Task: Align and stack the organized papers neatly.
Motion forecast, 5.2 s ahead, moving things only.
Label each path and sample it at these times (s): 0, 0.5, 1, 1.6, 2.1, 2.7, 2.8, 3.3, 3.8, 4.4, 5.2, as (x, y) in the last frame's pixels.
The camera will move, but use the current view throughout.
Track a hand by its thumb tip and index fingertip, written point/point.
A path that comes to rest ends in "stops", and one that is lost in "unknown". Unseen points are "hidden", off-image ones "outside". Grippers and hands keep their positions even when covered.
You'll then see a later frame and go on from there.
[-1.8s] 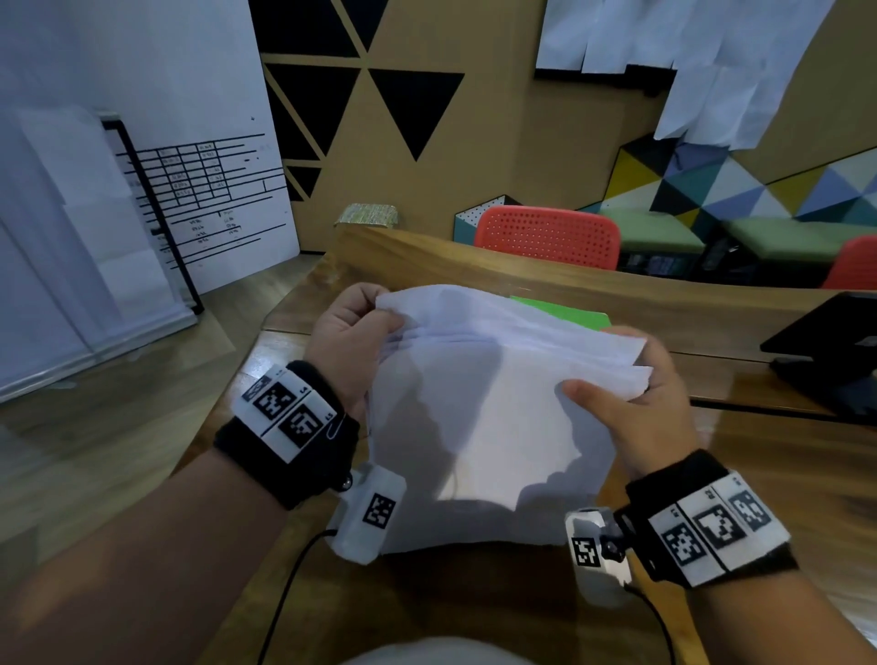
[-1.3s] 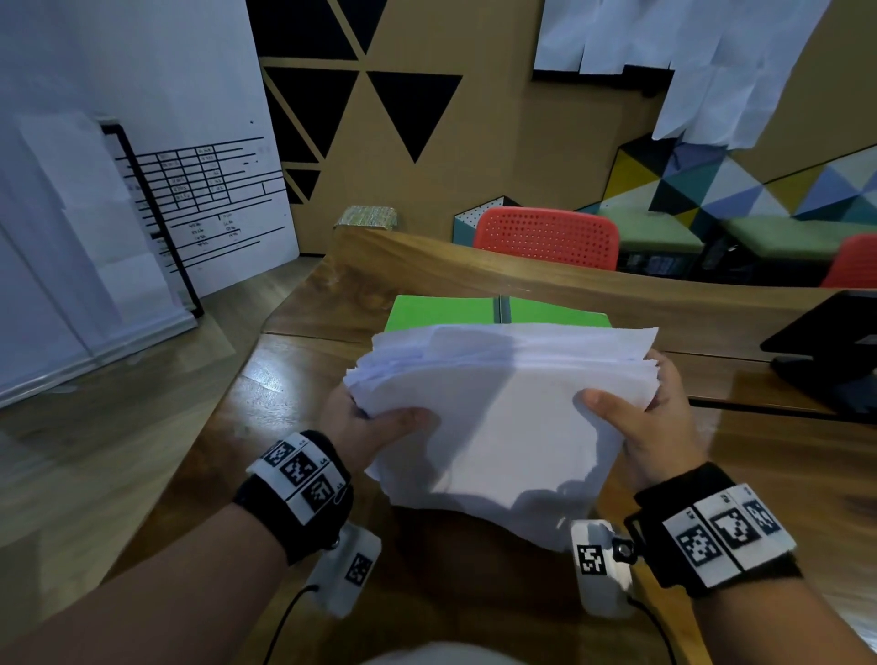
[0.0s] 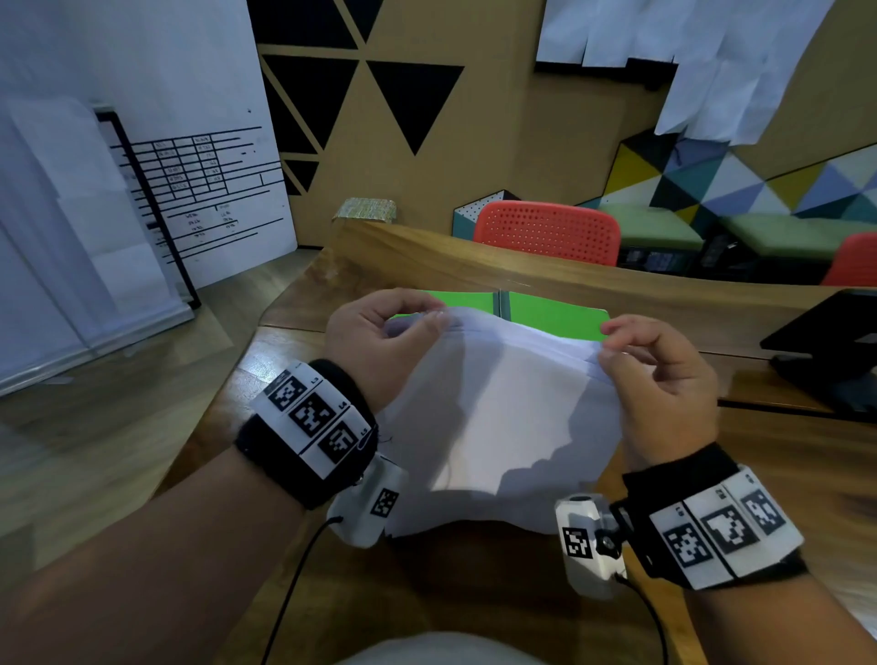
stack of white papers: (500, 422) (495, 415) (494, 416) (489, 415) (491, 416) (491, 412) (501, 395) (501, 410) (507, 407) (500, 357) (490, 400)
left hand: (445, 311)/(448, 308) (456, 374)/(417, 329) (441, 365)/(413, 339) (396, 324)/(412, 327) (409, 320)/(409, 310) (453, 349)/(441, 340) (455, 337)/(452, 324) (451, 375)/(439, 365) (470, 394)/(448, 378) (405, 375)/(389, 375) (373, 378)/(381, 361)
right hand: (597, 355)/(604, 361) (585, 378)/(607, 338) (569, 392)/(595, 351) (580, 353)/(587, 315) (613, 333)/(614, 336) (551, 360)/(586, 347) (567, 337)/(601, 338) (569, 359)/(620, 323) (569, 343)/(579, 342) (594, 380)/(601, 361) (575, 430)/(572, 396)

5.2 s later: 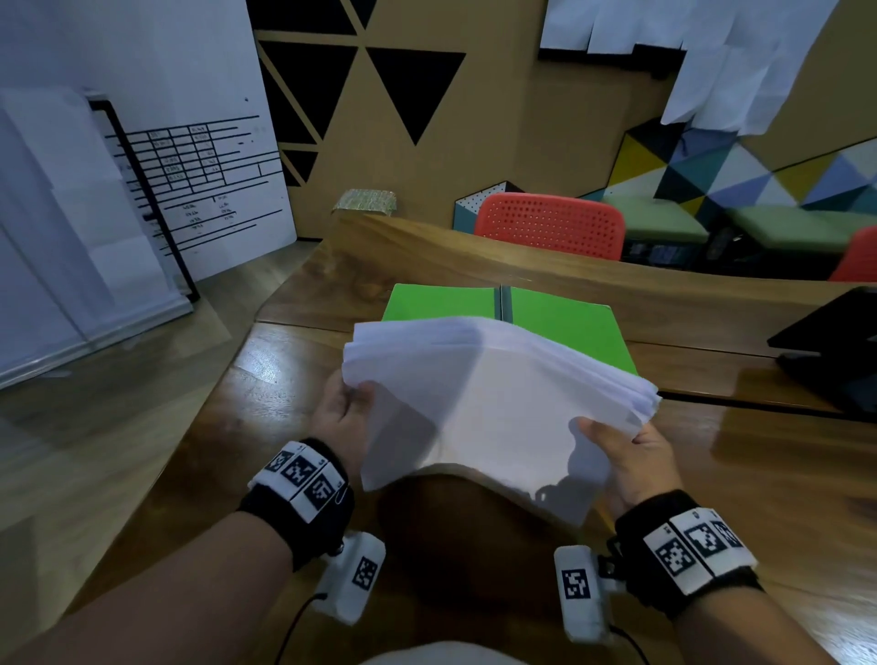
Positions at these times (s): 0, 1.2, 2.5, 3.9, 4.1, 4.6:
stack of white papers: (491, 404) (486, 425) (488, 427) (488, 428) (490, 407) (491, 430)
left hand: (370, 380)/(378, 363) (374, 345)/(373, 350) (380, 340)/(388, 360) (416, 391)/(402, 384) (414, 393)/(402, 377) (410, 393)/(380, 373)
right hand: (579, 439)/(576, 400) (603, 363)/(609, 375) (611, 393)/(607, 374) (567, 419)/(576, 397) (568, 406)/(590, 389) (567, 407)/(586, 392)

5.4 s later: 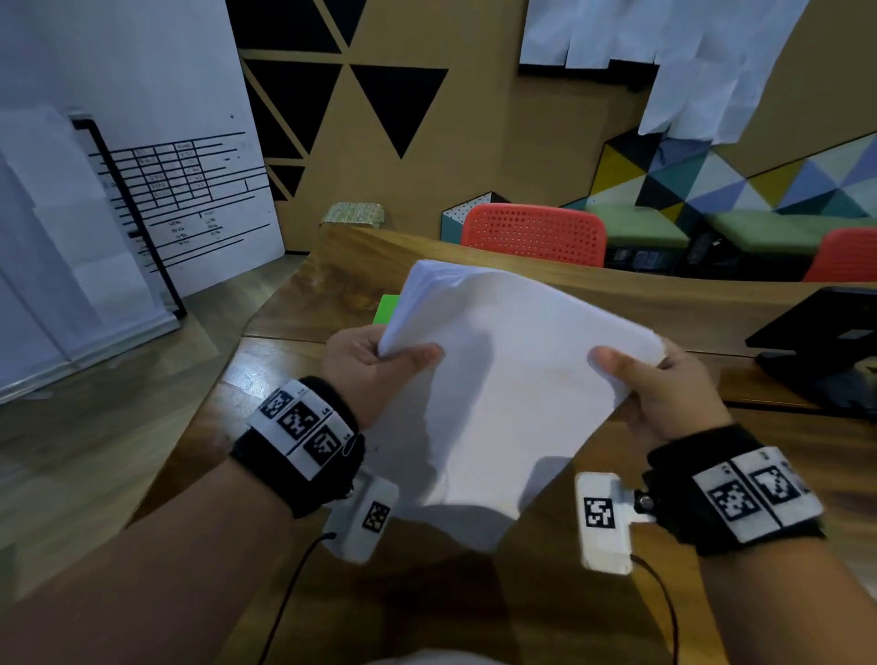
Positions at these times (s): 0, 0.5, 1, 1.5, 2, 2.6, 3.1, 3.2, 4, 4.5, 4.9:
stack of white papers: (500, 395) (489, 417) (485, 413) (481, 408) (480, 424) (483, 406) (487, 416) (479, 430) (476, 418) (471, 424) (470, 432)
left hand: (435, 347)/(421, 367) (430, 337)/(433, 326) (443, 351)/(442, 359) (433, 354)/(431, 369) (410, 339)/(424, 332) (428, 355)/(426, 378) (477, 356)/(456, 361) (490, 371)/(458, 383) (378, 372)/(376, 381) (394, 390)/(385, 395) (363, 385)/(382, 389)
right hand: (587, 356)/(588, 337) (580, 343)/(577, 367) (526, 362)/(557, 354) (523, 366)/(537, 356) (574, 343)/(562, 366) (528, 369)/(540, 361) (512, 352)/(537, 297) (504, 349)/(499, 334) (582, 380)/(577, 386) (561, 397)/(562, 408) (583, 381)/(568, 392)

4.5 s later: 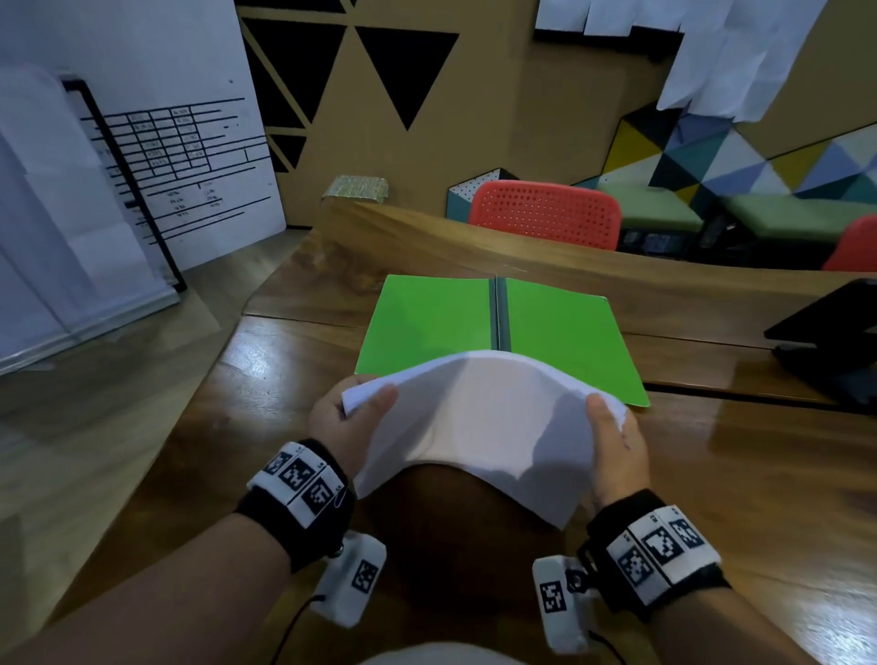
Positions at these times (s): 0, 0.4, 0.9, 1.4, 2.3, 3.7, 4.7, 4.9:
stack of white papers: (482, 418) (481, 426) (486, 418) (471, 432) (501, 387) (490, 401) (488, 425) (492, 426)
left hand: (401, 381)/(391, 386) (368, 373)/(389, 379) (411, 386)/(400, 393) (388, 382)/(368, 376) (421, 339)/(407, 355) (433, 354)/(429, 378) (487, 345)/(459, 364) (443, 412)/(426, 405)
right hand: (578, 392)/(578, 404) (602, 375)/(585, 385) (569, 391)/(586, 392) (558, 401)/(571, 399) (620, 347)/(602, 313) (534, 362)/(551, 353) (515, 340)/(528, 304) (545, 341)/(554, 341)

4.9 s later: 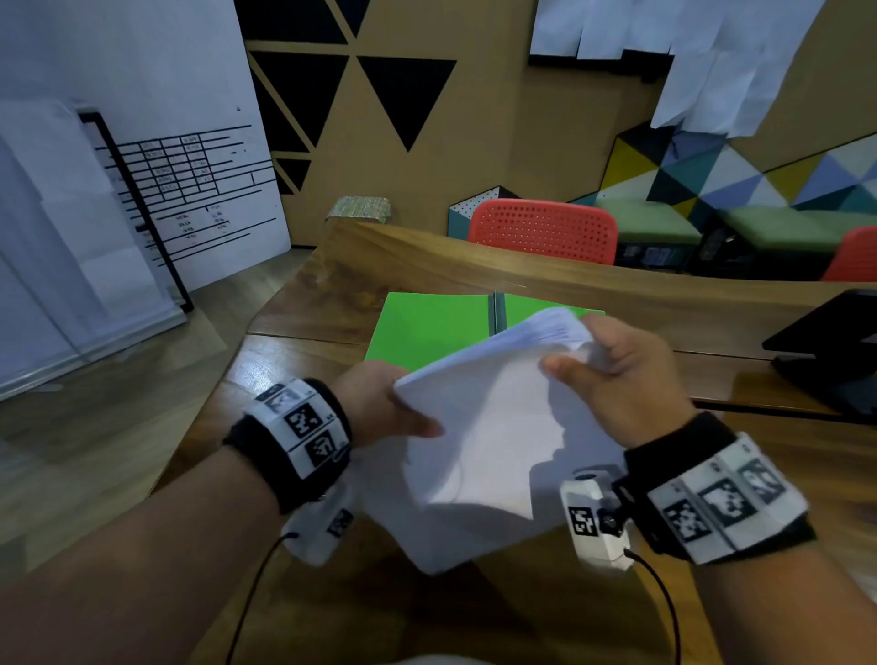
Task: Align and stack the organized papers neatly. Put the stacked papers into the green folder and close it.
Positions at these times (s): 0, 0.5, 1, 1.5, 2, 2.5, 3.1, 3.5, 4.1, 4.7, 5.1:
stack of white papers: (486, 439) (479, 383) (474, 425) (476, 428) (479, 439) (474, 442) (497, 373) (475, 421) (490, 416) (491, 350) (516, 329)
green folder: (491, 317) (491, 317) (491, 317) (491, 317) (491, 317) (491, 317) (491, 317) (491, 317) (491, 317) (491, 317) (426, 298)
left hand: (440, 426)/(423, 420) (401, 385)/(382, 379) (374, 390)/(381, 407) (409, 402)/(397, 408) (389, 385)/(361, 371) (485, 388)/(468, 381) (423, 351)/(415, 362) (424, 378)/(414, 397) (439, 390)/(434, 407) (454, 319)/(445, 320) (423, 332)/(378, 345)
right hand: (536, 356)/(543, 356) (553, 398)/(558, 396) (586, 400)/(573, 412) (548, 417)/(563, 414) (559, 405)/(571, 412) (511, 370)/(532, 395) (542, 359)/(551, 339) (534, 394)/(542, 375) (543, 404)/(549, 378) (526, 372)/(531, 357) (542, 348)/(544, 333)

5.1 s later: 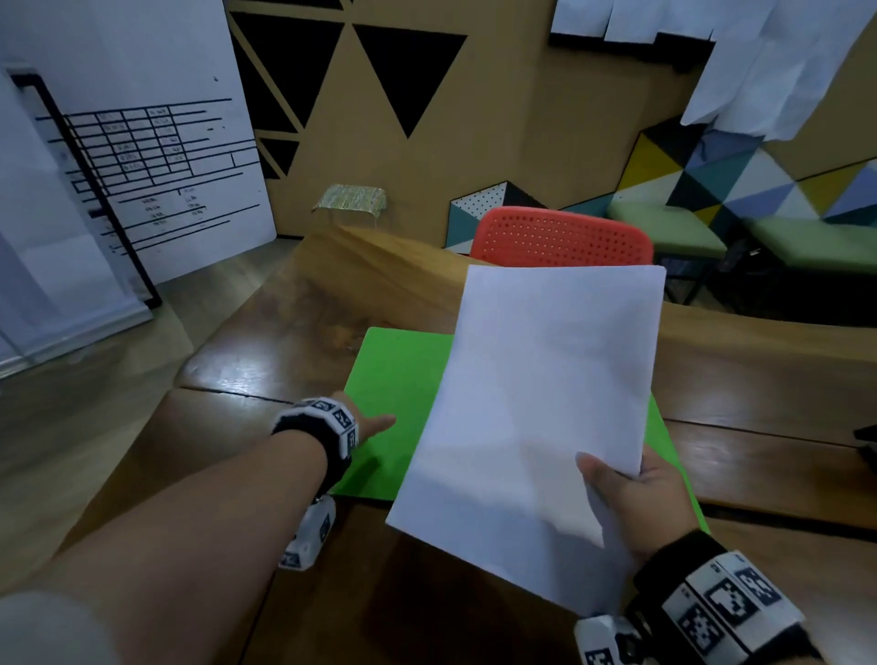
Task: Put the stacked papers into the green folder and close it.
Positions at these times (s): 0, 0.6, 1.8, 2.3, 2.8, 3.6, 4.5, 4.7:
stack of white papers: (541, 425) (560, 426) outside outside outside outside hidden hidden
green folder: (408, 404) (419, 411) hidden hidden hidden hidden outside outside
left hand: (407, 412)/(346, 418) (368, 424)/(346, 403) outside/(272, 657) outside outside outside outside outside
right hand: (579, 459)/(581, 435) (591, 460)/(594, 443) outside outside outside outside outside outside

